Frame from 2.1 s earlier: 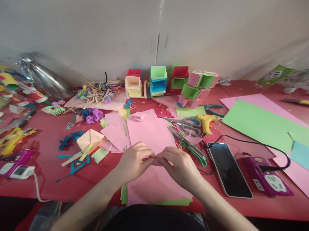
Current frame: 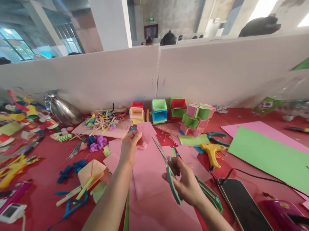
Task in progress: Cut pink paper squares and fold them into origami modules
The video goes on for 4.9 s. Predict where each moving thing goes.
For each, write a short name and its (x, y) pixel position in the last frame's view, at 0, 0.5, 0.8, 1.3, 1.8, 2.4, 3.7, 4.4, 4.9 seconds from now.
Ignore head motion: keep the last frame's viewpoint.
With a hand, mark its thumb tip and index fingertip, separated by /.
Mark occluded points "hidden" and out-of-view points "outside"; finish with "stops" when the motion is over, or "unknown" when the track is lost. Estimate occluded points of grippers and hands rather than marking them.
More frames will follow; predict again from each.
small folded pink paper square: (146, 132) (153, 133) (153, 134) (156, 137) (157, 137) (159, 139) (162, 140) (169, 154) (154, 137)
scissors with grey-green handles: (168, 167) (168, 168) (168, 172) (169, 171) (168, 172) (169, 171) (172, 171) (197, 159) (176, 167)
left hand: (142, 133)/(140, 138) (147, 135)/(147, 139) (147, 136)/(147, 140) (152, 138)/(150, 142) (151, 139)/(150, 143) (155, 141)/(154, 145) (156, 141)/(155, 144) (167, 152)/(168, 148) (150, 139)/(149, 143)
right hand: (164, 175)/(170, 169) (164, 176)/(171, 174) (163, 177)/(170, 176) (163, 177)/(171, 178) (163, 178)/(170, 181) (163, 178)/(173, 179) (164, 174)/(172, 176) (177, 163)/(182, 167) (168, 181)/(169, 170)

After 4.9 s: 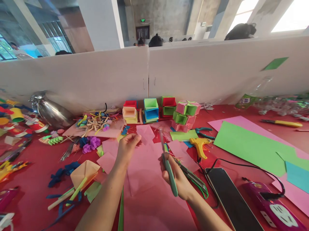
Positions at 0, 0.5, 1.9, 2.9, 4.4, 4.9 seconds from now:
small folded pink paper square: (145, 133) (139, 130) (148, 135) (150, 137) (148, 136) (151, 138)
scissors with grey-green handles: (166, 158) (157, 164) (159, 165) (159, 165) (179, 143) (181, 147)
left hand: (141, 135)/(141, 139) (135, 132)/(135, 137) (143, 137)/(143, 143) (146, 140)/(147, 145) (145, 137)/(145, 142) (147, 140)/(146, 146)
right hand: (159, 172)/(160, 163) (152, 179)/(157, 172) (153, 173)/(159, 172) (153, 171)/(161, 172) (177, 152)/(182, 154) (162, 143)/(156, 141)

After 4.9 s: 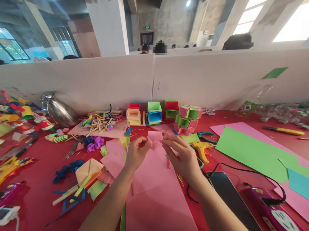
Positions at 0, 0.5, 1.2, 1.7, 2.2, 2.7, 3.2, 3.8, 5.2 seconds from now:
small folded pink paper square: (155, 139) (158, 143) (161, 149) (154, 137) (152, 136) (148, 141) (157, 147) (155, 148) (157, 141)
scissors with grey-green handles: (184, 148) (190, 154) stops
left hand: (151, 141)/(150, 147) (159, 145)/(155, 148) (160, 149)/(156, 157) (149, 138)/(150, 148) (151, 140)/(153, 137) (149, 143)/(151, 132) (152, 152)/(157, 137) (151, 151)/(156, 137) (144, 140)/(144, 136)
right hand: (166, 144)/(161, 142) (158, 141)/(157, 135) (159, 144)/(159, 147) (151, 145)/(154, 141) (155, 142)/(155, 139) (155, 144)/(150, 135) (163, 147)/(152, 134) (159, 148)/(152, 136) (169, 141)/(163, 136)

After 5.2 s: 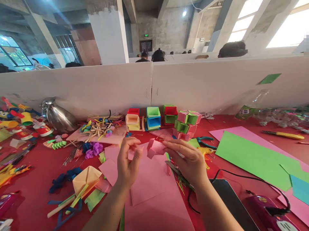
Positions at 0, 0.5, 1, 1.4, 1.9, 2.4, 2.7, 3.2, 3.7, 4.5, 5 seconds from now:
small folded pink paper square: (155, 148) (156, 145) (153, 146) (152, 145) (152, 146) (150, 144) (151, 144) (148, 143) stops
left hand: (142, 147)/(142, 143) (151, 154)/(154, 151) (153, 154)/(156, 152) (152, 152)/(154, 151) (153, 154)/(149, 144) (154, 149)/(155, 141) (153, 150)/(155, 140) (153, 150)/(154, 143) (152, 152)/(153, 142) (150, 148)/(156, 142) (147, 146)/(151, 151)
right hand: (167, 148)/(161, 144) (165, 148)/(161, 143) (160, 152)/(157, 145) (159, 152)/(155, 148) (160, 153)/(154, 151) (158, 152)/(152, 150) (156, 154)/(151, 153) (157, 153)/(152, 151) (154, 155)/(151, 154) (157, 148)/(160, 158) (160, 151)/(157, 149)

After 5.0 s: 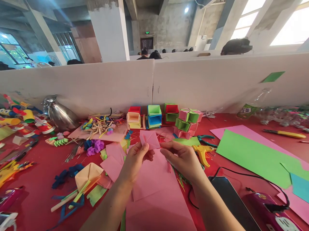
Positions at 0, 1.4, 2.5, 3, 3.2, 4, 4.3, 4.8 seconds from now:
small folded pink paper square: (150, 139) (158, 147) (159, 148) (158, 147) (156, 147) (153, 143) (153, 142) (159, 142)
left hand: (149, 143)/(152, 149) (158, 154)/(156, 136) (160, 155)/(158, 136) (159, 155)/(156, 136) (164, 157)/(142, 134) (153, 145)/(161, 149) (154, 145)/(158, 152) (158, 155)/(163, 151)
right hand: (161, 148)/(159, 146) (163, 149)/(159, 144) (166, 150)/(163, 141) (163, 149)/(162, 140) (164, 148)/(164, 142) (165, 146)/(164, 139) (167, 146)/(163, 143) (157, 150)/(159, 150)

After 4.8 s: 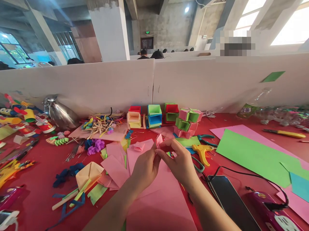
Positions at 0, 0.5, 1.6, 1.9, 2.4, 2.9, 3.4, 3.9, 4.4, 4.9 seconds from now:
small folded pink paper square: (159, 141) (155, 143) (155, 144) (155, 150) (155, 156) (156, 145) (156, 138) (155, 138) (154, 127) (152, 126)
left hand: (159, 154)/(163, 151) (161, 153)/(153, 133) (154, 148)/(157, 138) (159, 157)/(161, 141) (162, 163)/(150, 130) (147, 143)/(140, 133) (153, 146)/(155, 144) (153, 147)/(155, 144) (152, 132)/(152, 134) (152, 132)/(151, 131)
right hand: (157, 149)/(160, 149) (164, 147)/(162, 148) (162, 151)/(155, 143) (165, 147)/(160, 143) (165, 149)/(162, 152) (167, 143)/(166, 146) (164, 145)/(161, 145) (163, 146)/(159, 148) (160, 134)/(158, 136) (157, 132)/(154, 134)

